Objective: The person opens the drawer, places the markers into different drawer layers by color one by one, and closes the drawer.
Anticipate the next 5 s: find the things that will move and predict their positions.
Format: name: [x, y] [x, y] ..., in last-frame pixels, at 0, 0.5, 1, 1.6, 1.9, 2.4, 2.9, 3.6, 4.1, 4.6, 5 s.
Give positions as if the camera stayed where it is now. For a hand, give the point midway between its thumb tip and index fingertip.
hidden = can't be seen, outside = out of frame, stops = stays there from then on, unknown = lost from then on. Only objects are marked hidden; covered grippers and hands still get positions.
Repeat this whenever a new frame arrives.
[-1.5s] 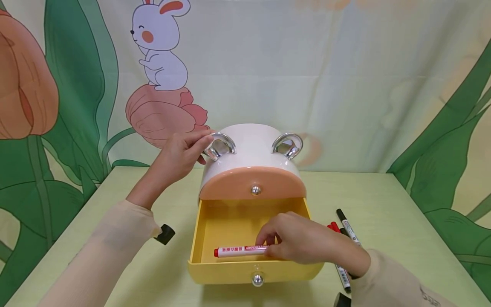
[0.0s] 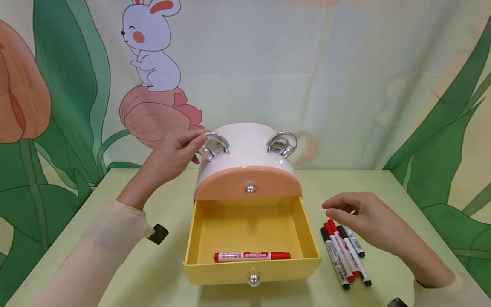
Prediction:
red-capped marker: [344, 247] [344, 247] [344, 247] [344, 247] [344, 247] [344, 247] [346, 247] [346, 244] [352, 237] [355, 227] [354, 222]
right hand: [309, 204] [324, 216] [331, 230] [328, 239] [329, 241] [330, 242] [331, 244] [335, 246] [342, 239] [345, 230] [344, 226]

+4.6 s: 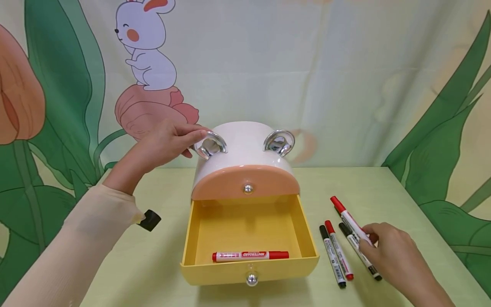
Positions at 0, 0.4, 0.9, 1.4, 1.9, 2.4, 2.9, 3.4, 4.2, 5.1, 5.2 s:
red-capped marker: [354, 225] [352, 220] [345, 211] [332, 208] [314, 207] [293, 209] [270, 214] [260, 225] [255, 234] [251, 245] [252, 240]
right hand: [344, 228] [343, 224] [337, 219] [328, 216] [315, 211] [295, 210] [277, 213] [266, 223] [262, 230] [255, 231] [256, 230]

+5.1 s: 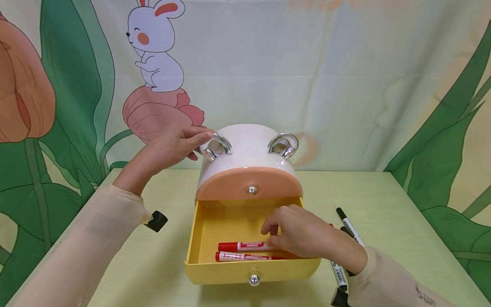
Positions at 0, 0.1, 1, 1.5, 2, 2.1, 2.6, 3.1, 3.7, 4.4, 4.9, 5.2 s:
red-capped marker: [254, 246] [254, 241] [253, 232] stops
right hand: [258, 232] [258, 231] [263, 217] [287, 208] [317, 211] [322, 212] [334, 218] [334, 226] [329, 236] [325, 243] [325, 248] [326, 248]

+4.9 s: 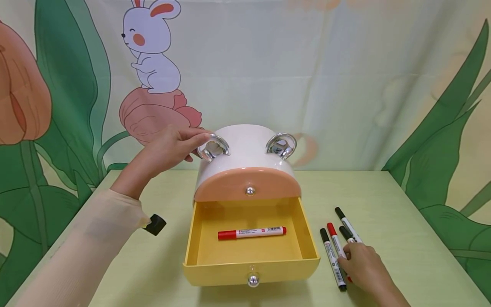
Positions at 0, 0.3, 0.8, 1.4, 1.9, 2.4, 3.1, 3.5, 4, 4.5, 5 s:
red-capped marker: [340, 252] [340, 251] [343, 245] [344, 231] [345, 224] [341, 217] [323, 217] [309, 220] [282, 223] [254, 234] [252, 238]
right hand: [324, 248] [325, 248] [328, 242] [332, 232] [333, 228] [333, 224] [321, 219] [308, 219] [283, 221] [265, 229] [255, 232]

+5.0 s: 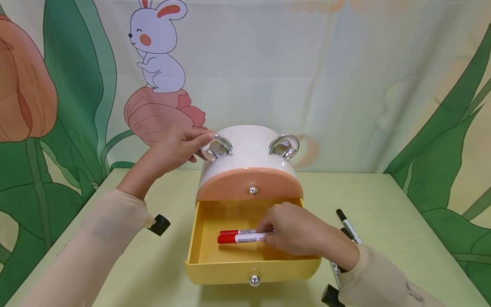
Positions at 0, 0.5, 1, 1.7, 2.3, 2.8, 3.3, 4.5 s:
red-capped marker: [254, 237] [253, 242] [252, 253] stops
right hand: [257, 232] [254, 235] [253, 233] [260, 226] [272, 228] [277, 237] [269, 258] [245, 270]

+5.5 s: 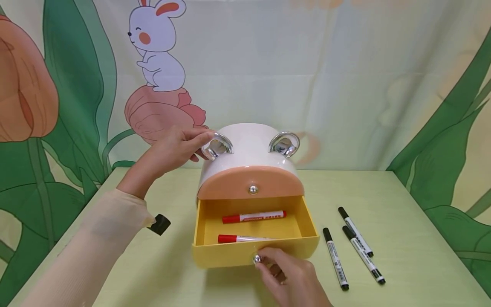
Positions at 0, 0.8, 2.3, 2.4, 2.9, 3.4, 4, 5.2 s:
yellow drawer: [255, 233] [252, 218] [251, 210] stops
right hand: [248, 250] [245, 223] [246, 210] [247, 211] [250, 222] [245, 225] [243, 226] [241, 225]

